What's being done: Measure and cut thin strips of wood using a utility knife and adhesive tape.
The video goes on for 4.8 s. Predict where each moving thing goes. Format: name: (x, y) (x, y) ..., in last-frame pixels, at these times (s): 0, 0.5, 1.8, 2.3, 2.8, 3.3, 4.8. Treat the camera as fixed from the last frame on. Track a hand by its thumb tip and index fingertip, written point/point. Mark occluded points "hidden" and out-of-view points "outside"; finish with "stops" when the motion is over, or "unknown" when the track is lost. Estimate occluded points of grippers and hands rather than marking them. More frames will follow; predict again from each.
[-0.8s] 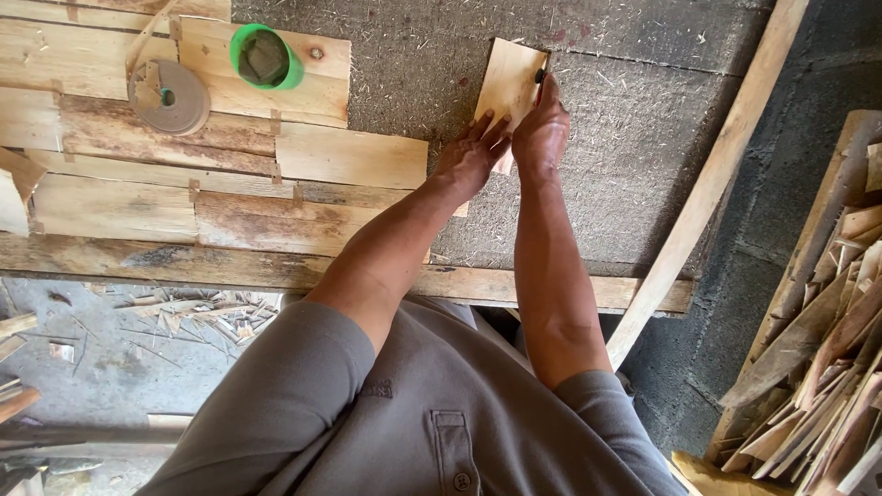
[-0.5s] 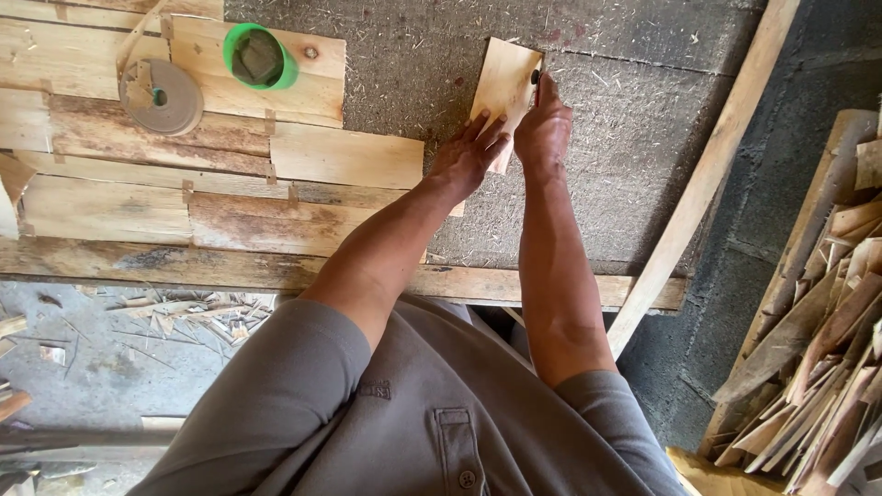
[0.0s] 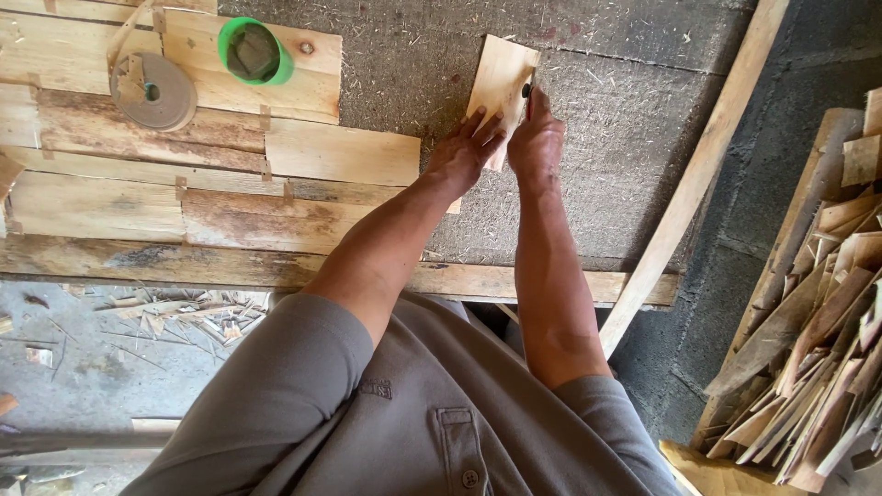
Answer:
red utility knife: (528, 106) (525, 121) (533, 94) (526, 108) (523, 117) (522, 132) (579, 147)
right hand: (538, 126)/(538, 91) (536, 134)/(531, 105) (544, 112)/(549, 77) (535, 124)/(535, 91) (532, 132)/(534, 101) (523, 143)/(527, 117) (557, 182)/(578, 140)

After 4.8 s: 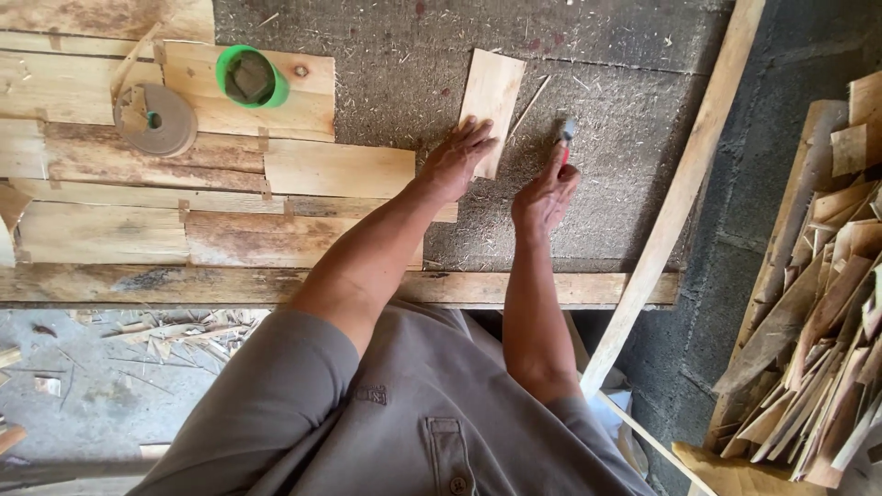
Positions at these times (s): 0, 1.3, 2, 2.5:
red utility knife: (564, 147) (562, 169) stops
rectangular pale wood veneer piece: (489, 110) (473, 119) (471, 103) (464, 97)
thin wood sliver: (529, 105) (316, 239) hidden hidden
left hand: (460, 156)/(494, 134) (297, 222)/(309, 227) (191, 321)/(173, 339) (206, 261)/(192, 251)
right hand: (545, 182)/(563, 141) (360, 220)/(369, 216) (446, 163)/(498, 148) (483, 147)/(491, 148)

